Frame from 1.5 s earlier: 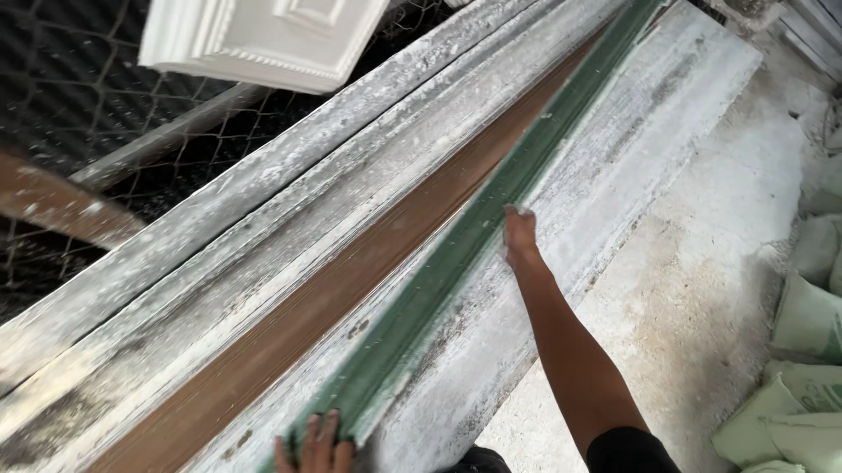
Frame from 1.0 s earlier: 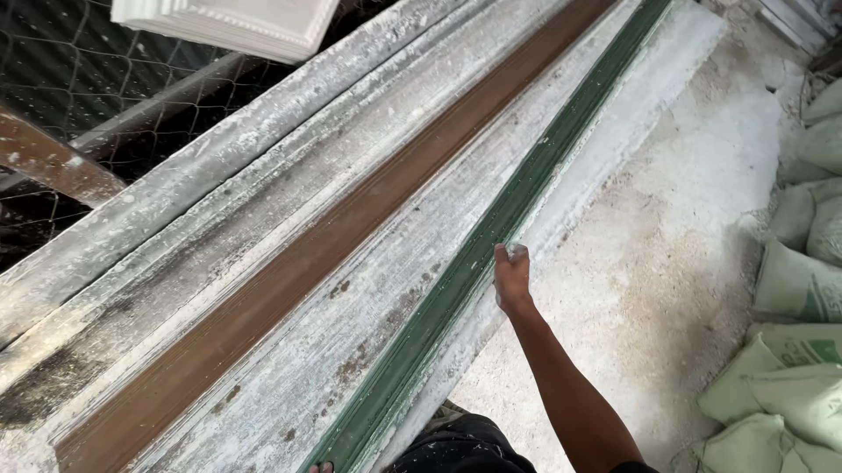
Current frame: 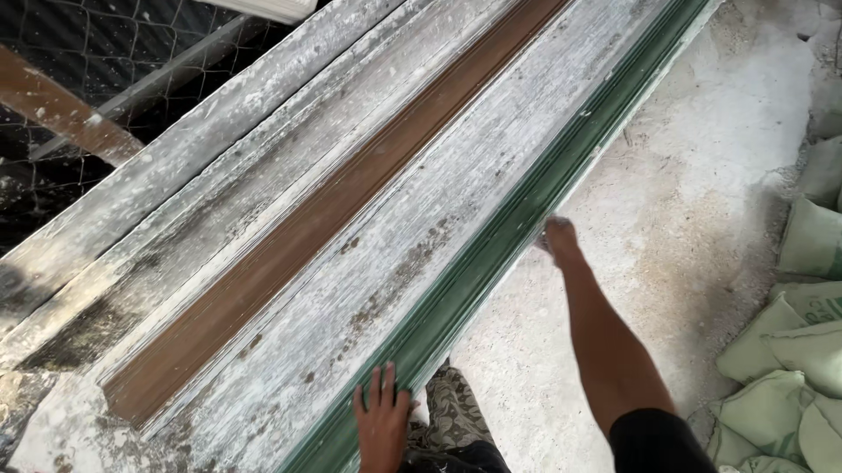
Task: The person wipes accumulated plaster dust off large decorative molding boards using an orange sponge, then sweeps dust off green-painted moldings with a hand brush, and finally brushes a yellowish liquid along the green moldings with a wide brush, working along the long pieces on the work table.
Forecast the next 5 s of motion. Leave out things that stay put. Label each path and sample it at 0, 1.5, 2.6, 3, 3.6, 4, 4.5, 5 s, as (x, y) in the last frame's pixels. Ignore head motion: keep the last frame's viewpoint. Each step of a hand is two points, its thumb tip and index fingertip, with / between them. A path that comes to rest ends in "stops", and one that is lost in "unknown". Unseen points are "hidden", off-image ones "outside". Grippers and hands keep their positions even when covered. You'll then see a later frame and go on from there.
dark green molding: (526, 210) (474, 261) (532, 173) stops
olive green molding: (316, 142) (316, 142) (300, 146) (311, 159) (427, 146) (470, 151) stops
left hand: (410, 406)/(399, 403) outside (176, 247)/(147, 225) (186, 261)/(188, 259) (296, 356)/(291, 340) (310, 438)/(296, 417) (335, 382)/(323, 372) (339, 373)/(323, 363)
right hand: (540, 202)/(543, 207) (479, 284)/(501, 269) (366, 196)/(364, 190) (390, 186)/(387, 185) (460, 109)/(456, 129) (481, 163)/(480, 178) (486, 155)/(480, 172) (482, 175)/(482, 194)

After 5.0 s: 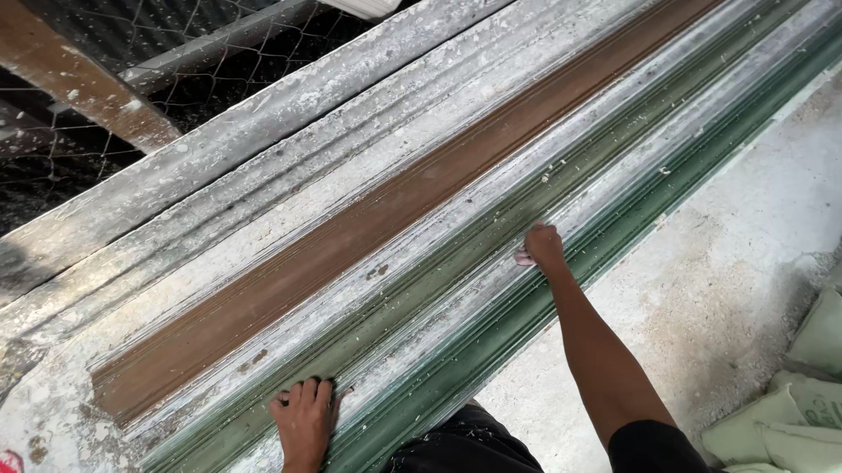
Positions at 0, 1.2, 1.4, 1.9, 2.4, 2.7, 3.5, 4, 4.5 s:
olive green molding: (533, 200) (466, 246) (461, 249) (429, 268) stops
brown molding: (434, 177) (434, 177) (434, 177) (410, 195) (441, 184) (424, 163) (345, 137) (230, 216) (230, 216)
left hand: (340, 396)/(326, 384) (349, 388)/(314, 351) (353, 395)/(313, 352) (152, 377)/(98, 392) (65, 405)/(64, 419) (54, 387)/(52, 403) (56, 315)/(50, 330) (110, 296)/(51, 294) (171, 410)/(119, 420)
right hand: (532, 218)/(525, 238) (532, 223)/(527, 241) (532, 224)/(530, 243) (473, 191)/(476, 191) (484, 162)/(476, 173) (476, 124)/(486, 135) (415, 86)/(438, 80) (411, 80)/(431, 85) (372, 254)/(374, 236)

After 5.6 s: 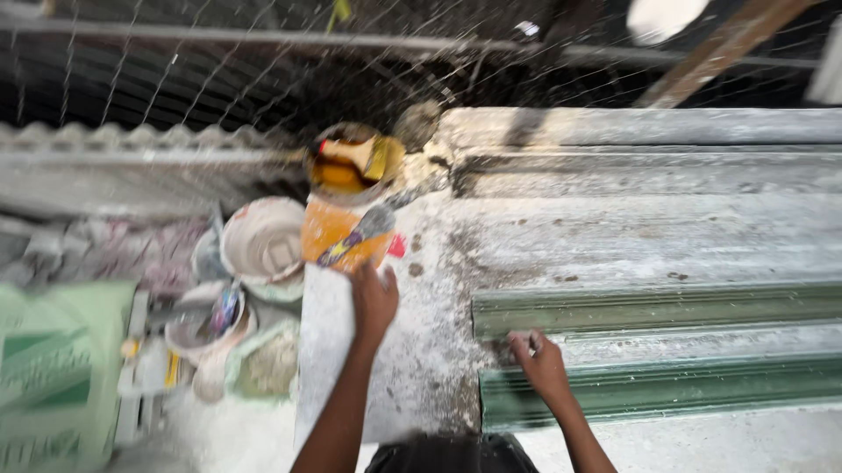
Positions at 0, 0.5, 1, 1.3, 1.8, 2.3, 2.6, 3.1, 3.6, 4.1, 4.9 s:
dark green molding: (684, 388) (684, 388) (684, 388) (684, 388) (684, 388) (684, 388) (684, 388) (798, 393) (764, 390) (800, 373) (800, 373)
olive green molding: (684, 306) (684, 306) (777, 313) (773, 320) (761, 313) (744, 312) (744, 309) (787, 295) stops
left hand: (392, 270)/(377, 259) (523, 340)/(526, 313) (486, 322)/(460, 328) (486, 314)/(473, 336) (491, 321)/(486, 338) (477, 314)/(469, 333) (475, 313)/(461, 335) (490, 401)/(470, 408) (492, 406)/(462, 411) (554, 289)/(548, 242) outside
right hand: (515, 337)/(516, 343) (562, 304)/(522, 283) (586, 377)/(594, 370) (587, 339)/(619, 339) (596, 329)/(634, 336) (589, 334)/(620, 329) (592, 332)/(619, 327) (637, 409)/(667, 421) (640, 413)/(672, 422) (638, 338)/(634, 329) (695, 300)/(675, 285)

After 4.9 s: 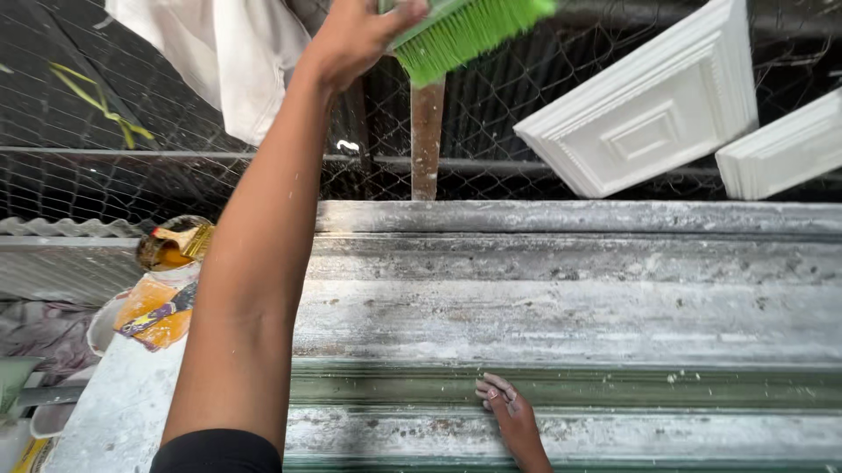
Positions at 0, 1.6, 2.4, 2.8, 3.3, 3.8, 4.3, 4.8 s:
green hand brush: (460, 29) (464, 405) (576, 379) (384, 368) (551, 368) (660, 407) outside outside
left hand: (434, 19)/(420, 15) (483, 385)/(475, 349) (583, 392)/(561, 357) (392, 363)/(391, 351) (536, 365)/(517, 341) (643, 397)/(610, 365) outside/(565, 446) outside
right hand: (494, 389)/(486, 374) outside/(520, 457) (664, 416)/(664, 402) (701, 406)/(693, 395) (715, 385)/(713, 373) (701, 383)/(695, 370) outside outside

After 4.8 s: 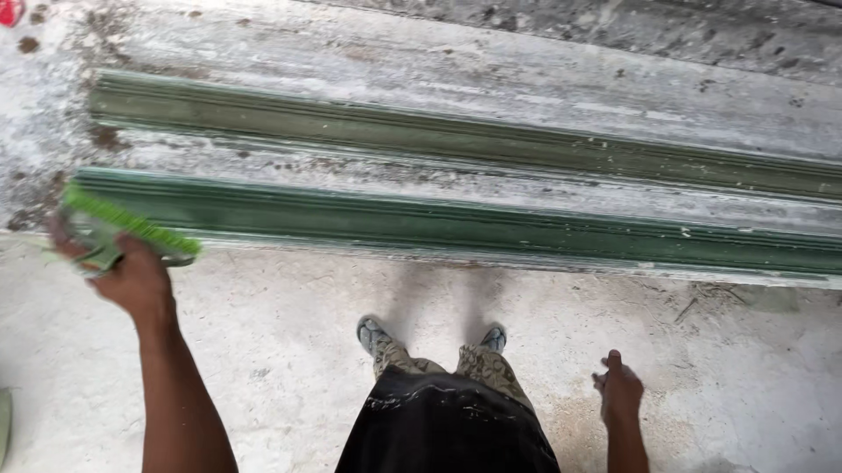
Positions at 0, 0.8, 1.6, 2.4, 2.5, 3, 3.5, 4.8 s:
green hand brush: (121, 230) (370, 220) (413, 265) (621, 277) (675, 278) (630, 224) (708, 202) (542, 134)
left hand: (137, 215)/(99, 204) (364, 220)/(347, 211) (429, 283)/(381, 273) (629, 284)/(609, 269) (687, 287)/(667, 266) (655, 225)/(622, 202) (685, 225)/(688, 183) (531, 148)/(502, 127)
right hand: (615, 346)/(599, 353) (683, 319)/(667, 328) (722, 310)/(695, 315) (786, 298)/(755, 300) (778, 295)/(745, 298) (814, 289)/(781, 292) (809, 252)/(787, 254) (724, 203)/(730, 196)

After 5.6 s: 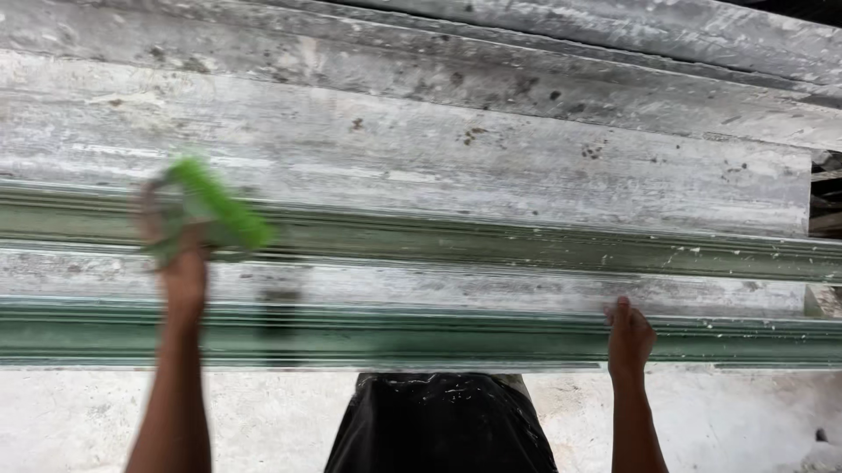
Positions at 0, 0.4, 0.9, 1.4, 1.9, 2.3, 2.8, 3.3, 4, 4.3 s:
green hand brush: (208, 213) (623, 254) (409, 276) (444, 280) (633, 378) (453, 375) (440, 367) (685, 347) (673, 313) (800, 334)
left hand: (208, 226)/(182, 199) (599, 267)/(595, 232) (419, 280)/(386, 254) (445, 315)/(418, 278) (615, 394)/(608, 351) (470, 383)/(441, 369) (472, 372)/(432, 345) (667, 365)/(658, 329) (681, 311)/(658, 277) (790, 320)/(785, 290)
right hand: (623, 301)/(610, 308) (638, 261)/(635, 242) (648, 287)/(652, 267) (677, 309)/(686, 291) (676, 352)/(676, 337) (645, 362)/(613, 360) (656, 349)/(625, 348) (748, 349)/(722, 343) outside/(820, 304) (827, 297)/(814, 283)

